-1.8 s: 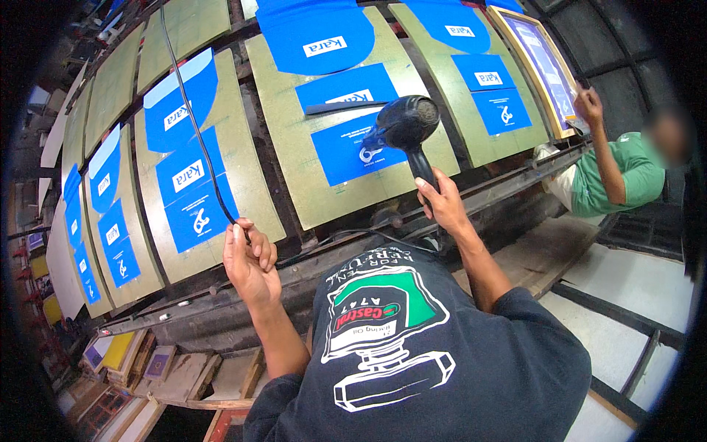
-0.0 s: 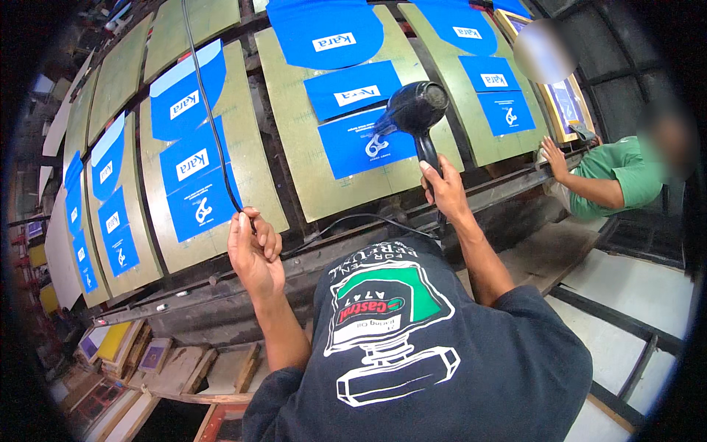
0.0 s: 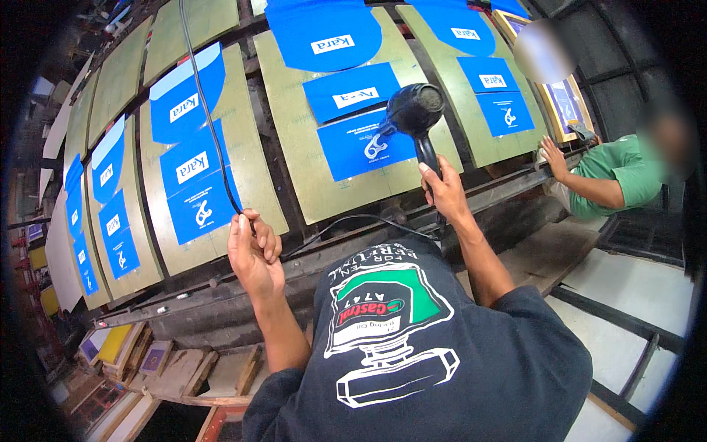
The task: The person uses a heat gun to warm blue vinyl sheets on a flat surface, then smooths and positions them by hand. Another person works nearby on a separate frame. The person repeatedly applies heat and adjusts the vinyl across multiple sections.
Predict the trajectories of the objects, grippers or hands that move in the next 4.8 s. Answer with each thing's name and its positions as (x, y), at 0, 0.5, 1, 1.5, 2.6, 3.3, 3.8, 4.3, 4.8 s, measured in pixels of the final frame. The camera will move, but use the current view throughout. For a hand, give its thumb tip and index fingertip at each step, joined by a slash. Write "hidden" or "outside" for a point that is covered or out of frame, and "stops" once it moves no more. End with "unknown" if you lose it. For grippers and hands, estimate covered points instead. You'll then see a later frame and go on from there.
black hair dryer: (414, 113) (393, 128) (443, 142) (203, 131) (146, 89) (184, 73) (178, 66) (155, 91) (156, 87)
black power cord: (233, 201) (236, 216) (201, 232) (106, 259) (96, 236) (101, 238) (100, 245) (100, 250) (95, 247)
left hand: (238, 220)/(252, 214) (237, 231)/(250, 221) (204, 249)/(220, 244) (111, 273)/(119, 274) (98, 249)/(105, 244) (102, 251)/(106, 251) (100, 255)/(107, 261) (100, 260)/(106, 263) (96, 259)/(101, 261)
right hand: (420, 166)/(419, 162) (411, 180)/(407, 172) (447, 194)/(443, 190) (226, 200)/(229, 198) (148, 120)/(166, 114) (188, 108)/(200, 111) (183, 96)/(193, 104) (166, 118)/(177, 121) (168, 116)/(180, 118)

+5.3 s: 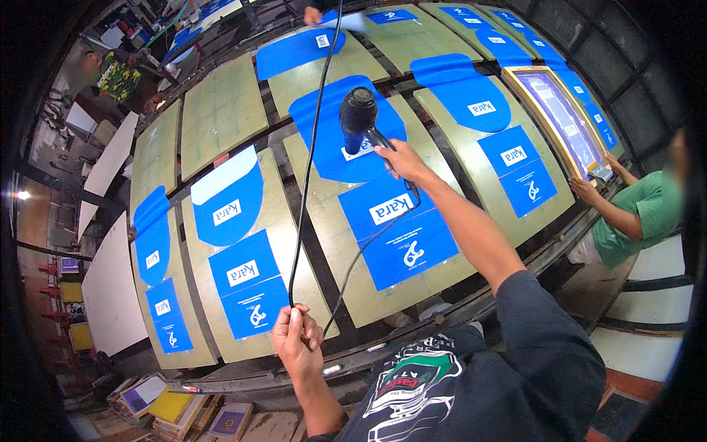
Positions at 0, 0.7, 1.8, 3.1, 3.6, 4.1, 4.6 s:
black hair dryer: (359, 114) (359, 118) (390, 103) (408, 177) (437, 187) (393, 203) (399, 199)
black power cord: (291, 292) (293, 269) (305, 283) (327, 323) (324, 314) (325, 324) (330, 327)
left hand: (293, 311)/(303, 311) (289, 288)/(303, 287) (306, 300)/(318, 297) (327, 335)/(332, 338) (323, 329)/(332, 333) (325, 337)/(332, 343) (329, 340)/(335, 346)
right hand: (375, 150)/(383, 156) (370, 154)/(378, 154) (402, 135)/(406, 143) (422, 222)/(426, 221) (448, 233)/(449, 236) (411, 250)/(412, 247) (419, 246)/(423, 247)

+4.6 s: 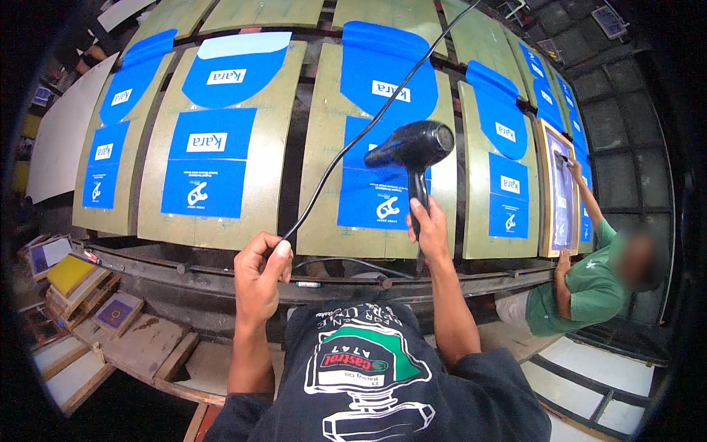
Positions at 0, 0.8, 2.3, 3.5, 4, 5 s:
black hair dryer: (416, 147) (433, 149) (453, 143) (442, 186) (432, 175) (426, 191)
black power cord: (293, 229) (310, 212) (311, 217) (313, 240) (308, 225) (294, 221)
left hand: (285, 244)/(287, 255) (300, 229)/(301, 240) (305, 231)/(306, 240) (311, 253)/(313, 262) (303, 244)/(307, 250) (291, 237)/(290, 257)
right hand: (411, 200)/(411, 203) (421, 199)/(420, 199) (440, 188)/(437, 192) (431, 238)/(428, 236) (421, 227)/(418, 222) (414, 247)/(411, 246)

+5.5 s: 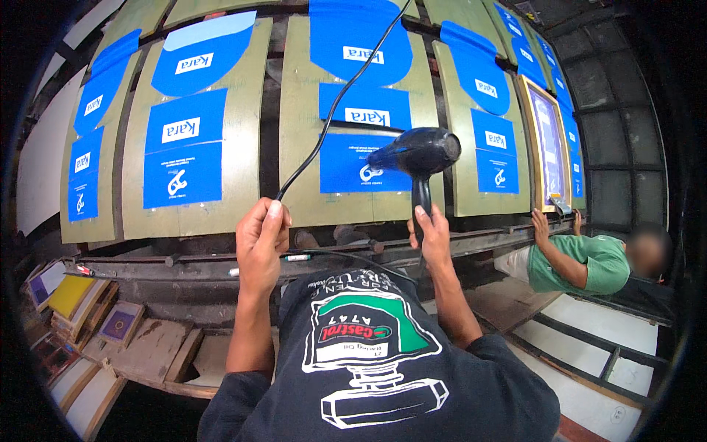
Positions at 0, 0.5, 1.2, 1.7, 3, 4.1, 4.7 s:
black hair dryer: (423, 154) (410, 159) (425, 179) (417, 156) (191, 33) (182, 24) (187, 31)
black power cord: (285, 187) (281, 189) (296, 190) (309, 218) (93, 194) (117, 198) (115, 219)
left hand: (275, 204)/(286, 223) (272, 203)/(278, 225) (291, 208)/(307, 200) (297, 239)/(305, 251) (84, 207)/(92, 212) (104, 214)/(112, 209) (101, 238)/(113, 229)
right hand: (416, 207)/(413, 209) (406, 215)/(405, 210) (418, 235)/(416, 231) (412, 212)/(409, 206) (177, 82)/(181, 92) (164, 65)/(183, 60) (175, 74)/(185, 82)

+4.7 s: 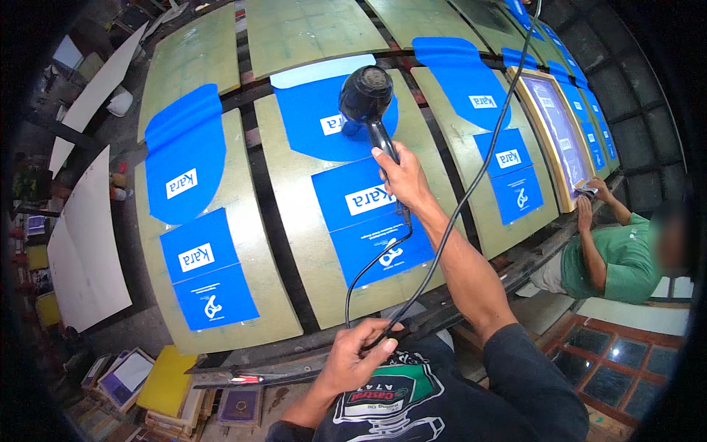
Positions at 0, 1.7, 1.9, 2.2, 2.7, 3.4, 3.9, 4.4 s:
black hair dryer: (366, 98) (360, 98) (357, 92) (355, 89) (362, 79) (387, 87) (383, 78) (396, 178)
black power cord: (399, 315) (414, 293) (406, 305) (378, 305) (384, 302) (395, 308) (394, 312) (408, 351)
left hand: (391, 341)/(393, 326) (397, 322)/(397, 324) (393, 322)/(395, 319) (370, 323)/(370, 324) (375, 322)/(374, 324) (385, 330)/(380, 330) (395, 337)/(389, 331) (403, 372)/(394, 370)
right hand: (374, 149)/(378, 156) (375, 137)/(378, 144) (366, 142)/(365, 124) (367, 132)/(371, 141) (368, 122)/(374, 129) (394, 132)/(396, 142) (390, 120)/(392, 131) (407, 238)/(404, 238)

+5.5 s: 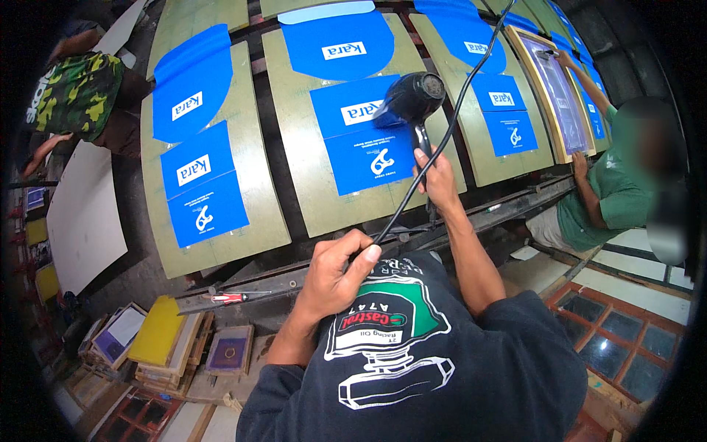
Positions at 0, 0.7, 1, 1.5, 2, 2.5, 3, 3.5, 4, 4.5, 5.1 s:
black hair dryer: (413, 101) (375, 97) (373, 80) (388, 87) (400, 93) (406, 92) (414, 76) (444, 127) (395, 134) (428, 125) (433, 124)
black power cord: (388, 228) (379, 227) (385, 226) (393, 229) (395, 227) (396, 226) (398, 221) (429, 252) (410, 228) (436, 255) (441, 260)
left hand: (376, 250)/(369, 255) (370, 247)/(364, 256) (375, 246)/(368, 254) (384, 249)/(375, 255) (384, 249)/(376, 254) (384, 250)/(375, 254) (387, 246)/(379, 246) (417, 275)/(408, 276) (398, 259)/(390, 260) (422, 277)/(416, 280) (426, 282)/(420, 283)
right hand: (416, 152)/(414, 153) (389, 152)/(387, 150) (382, 133)/(384, 136) (396, 137)/(396, 137) (408, 142)/(407, 146) (412, 144)/(413, 149) (416, 122)/(417, 131) (449, 180)/(444, 181) (403, 189)/(402, 183) (430, 180)/(428, 185) (433, 179)/(430, 175)

